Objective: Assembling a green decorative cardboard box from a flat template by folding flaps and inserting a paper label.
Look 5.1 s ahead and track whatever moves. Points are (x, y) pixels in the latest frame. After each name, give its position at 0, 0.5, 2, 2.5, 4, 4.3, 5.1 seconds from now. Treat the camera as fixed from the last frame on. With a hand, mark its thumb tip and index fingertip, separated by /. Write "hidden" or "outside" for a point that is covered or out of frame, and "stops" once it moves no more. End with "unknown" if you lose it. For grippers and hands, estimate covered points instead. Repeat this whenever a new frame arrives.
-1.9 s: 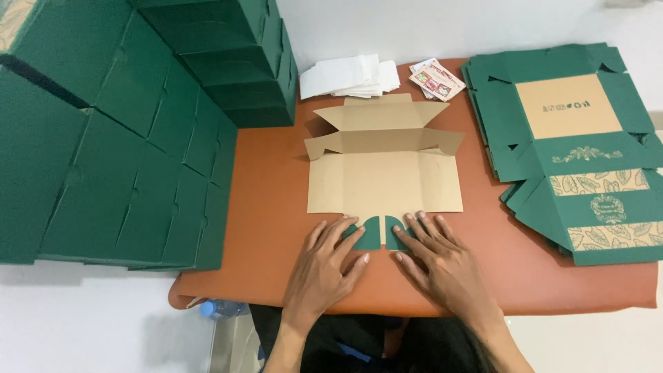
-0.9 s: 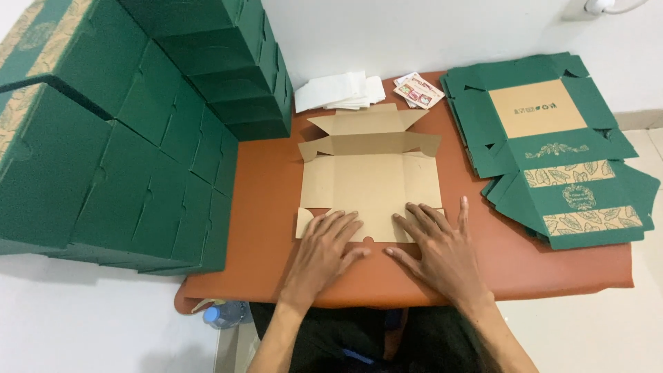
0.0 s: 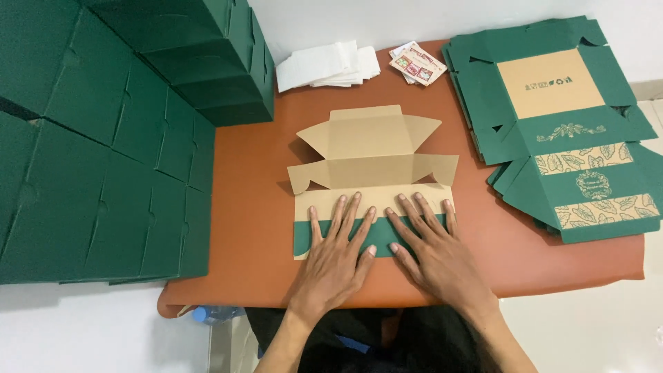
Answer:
left hand: (374, 246)/(375, 205) (374, 243)/(369, 201) (387, 283)/(372, 244) (388, 276)/(373, 236) (320, 200)/(317, 177) (332, 220)/(336, 186) (377, 255)/(344, 194)
right hand: (393, 248)/(387, 209) (387, 252)/(381, 214) (428, 209)/(428, 176) (420, 203)/(427, 172) (389, 226)/(388, 207) (387, 226)/(387, 207) (404, 220)/(399, 188)

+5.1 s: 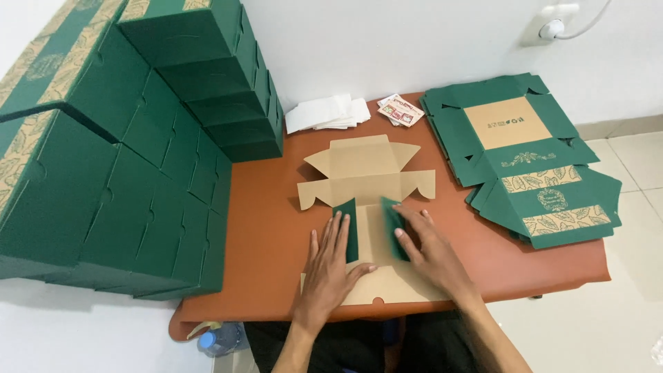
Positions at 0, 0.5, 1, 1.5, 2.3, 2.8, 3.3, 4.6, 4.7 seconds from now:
green decorative cardboard box: (370, 224) (368, 245) (398, 191) (396, 178) (378, 173) stops
left hand: (375, 264)/(345, 214) (326, 262)/(319, 239) (325, 241)/(305, 206) (335, 260)/(330, 230) (351, 199)/(351, 186) (350, 193)/(343, 184) (352, 193)/(344, 190) (350, 208)/(351, 202) (351, 207)/(350, 202)
right hand: (397, 233)/(392, 207) (427, 206)/(423, 185) (461, 201)/(477, 172) (424, 225)/(433, 196) (373, 203)/(368, 205) (367, 203)/(363, 199) (361, 207)/(361, 203) (373, 199)/(369, 192) (400, 193)/(387, 187)

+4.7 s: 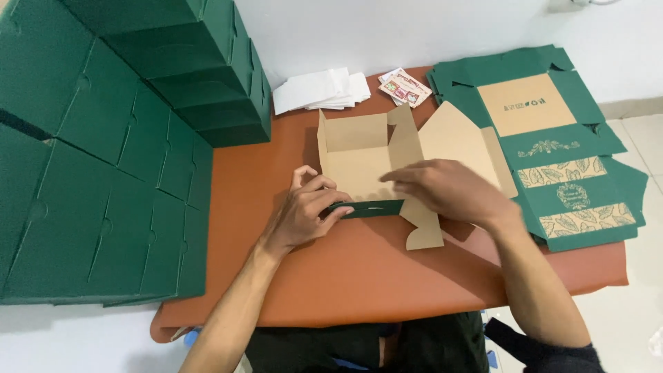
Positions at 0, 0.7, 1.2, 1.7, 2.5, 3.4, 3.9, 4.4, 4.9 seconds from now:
green decorative cardboard box: (378, 164) (370, 160) (366, 161) (366, 160) (353, 165) (371, 210) (363, 189) (354, 182) (356, 181)
left hand: (349, 206)/(349, 199) (353, 207)/(351, 199) (351, 206)/(351, 192) (355, 206)/(354, 195) (352, 210)/(351, 196) (308, 197)/(314, 182) (315, 237)/(346, 210) (313, 205)/(312, 162) (324, 204)/(318, 169)
right hand: (406, 191)/(390, 183) (384, 201)/(380, 194) (394, 190)/(398, 185) (381, 199)/(386, 195) (355, 209)/(364, 202) (382, 177)/(401, 189) (387, 167)/(387, 163) (397, 167)/(395, 164) (389, 185)/(394, 176)

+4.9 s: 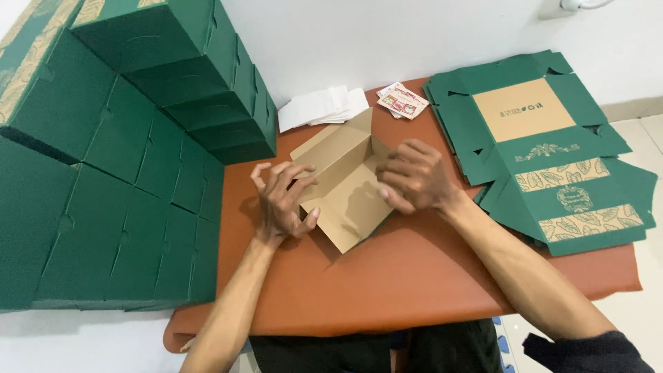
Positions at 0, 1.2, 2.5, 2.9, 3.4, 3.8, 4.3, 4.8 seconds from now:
green decorative cardboard box: (350, 192) (343, 178) (349, 178) (344, 177) (344, 177) (344, 177) (342, 178) (340, 191)
left hand: (320, 214)/(315, 182) (339, 211)/(329, 198) (328, 238)/(339, 219) (334, 224)/(328, 223) (329, 210)/(326, 208) (332, 208)/(328, 205) (336, 210)/(338, 207) (340, 235)/(341, 235)
right hand: (380, 194)/(388, 186) (356, 211)/(367, 204) (375, 207)/(378, 205) (367, 206)/(372, 203) (367, 212)/(377, 203) (364, 218)/(374, 204) (353, 222)/(363, 212) (377, 197)/(376, 182)

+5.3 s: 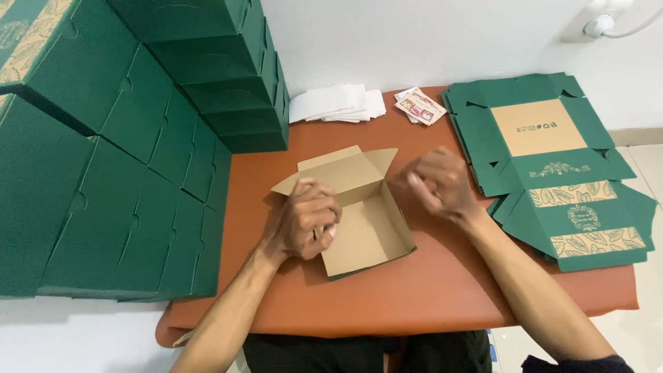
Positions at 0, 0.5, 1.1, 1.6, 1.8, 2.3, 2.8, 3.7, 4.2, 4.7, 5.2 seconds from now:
green decorative cardboard box: (360, 221) (356, 223) (356, 222) (356, 220) (362, 213) (376, 209) (376, 211) (376, 209) (377, 210) (383, 207) (375, 196)
small colorful printed label card: (421, 107) (421, 107) (431, 113) (339, 217) (361, 223) (361, 223) (361, 223) (361, 223) hidden hidden hidden
white folded paper napkin: (327, 102) (327, 102) (327, 102) (327, 102) (327, 102) (327, 102) (321, 103) (325, 86) (375, 214) stops
left hand: (337, 229)/(322, 232) (325, 208)/(326, 209) (325, 206)/(326, 210) (297, 189)/(310, 190) (301, 184)/(311, 187) (327, 183)/(335, 179) (330, 185)/(334, 182) (325, 181)/(332, 179) (308, 172)/(311, 166) (313, 173)/(309, 157) (312, 170)/(306, 153)
right hand: (406, 177)/(409, 178) (408, 155)/(419, 139) (431, 129)/(424, 125) (372, 221)/(379, 211) (383, 197)/(387, 194) (388, 144)/(378, 136) (346, 120)/(335, 104) (371, 116)/(375, 111) (411, 165)/(409, 162) (417, 154)/(409, 137) (422, 162)/(436, 138)

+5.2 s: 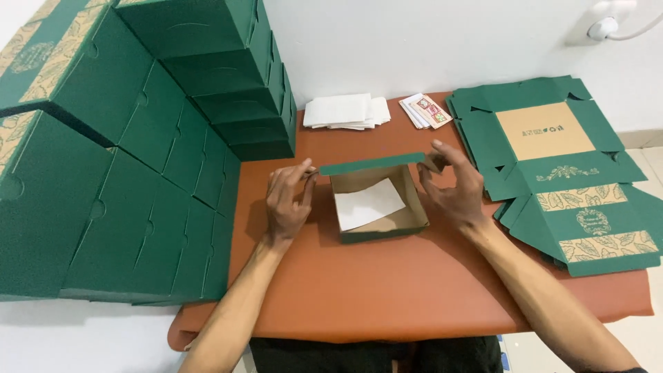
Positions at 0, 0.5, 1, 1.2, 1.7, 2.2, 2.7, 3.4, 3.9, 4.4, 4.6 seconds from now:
green decorative cardboard box: (377, 199) (375, 201) (374, 198) (374, 197) (373, 194) (370, 193) (371, 194) (365, 193) (354, 196) stops
left hand: (315, 174)/(309, 158) (333, 198)/(333, 176) (337, 206)/(335, 182) (336, 208)/(336, 184) (329, 228)/(342, 185) (339, 224)/(347, 187) (346, 235)/(352, 188) (355, 232)/(359, 209) (351, 236)/(357, 213) stops
right hand: (423, 165)/(436, 141) (416, 181)/(408, 169) (408, 193)/(406, 177) (408, 201)/(407, 179) (413, 230)/(390, 187) (402, 219)/(389, 190) (389, 238)/(379, 198) (384, 220)/(371, 211) (390, 211)/(380, 191) (395, 207)/(382, 194) (397, 206)/(385, 194)

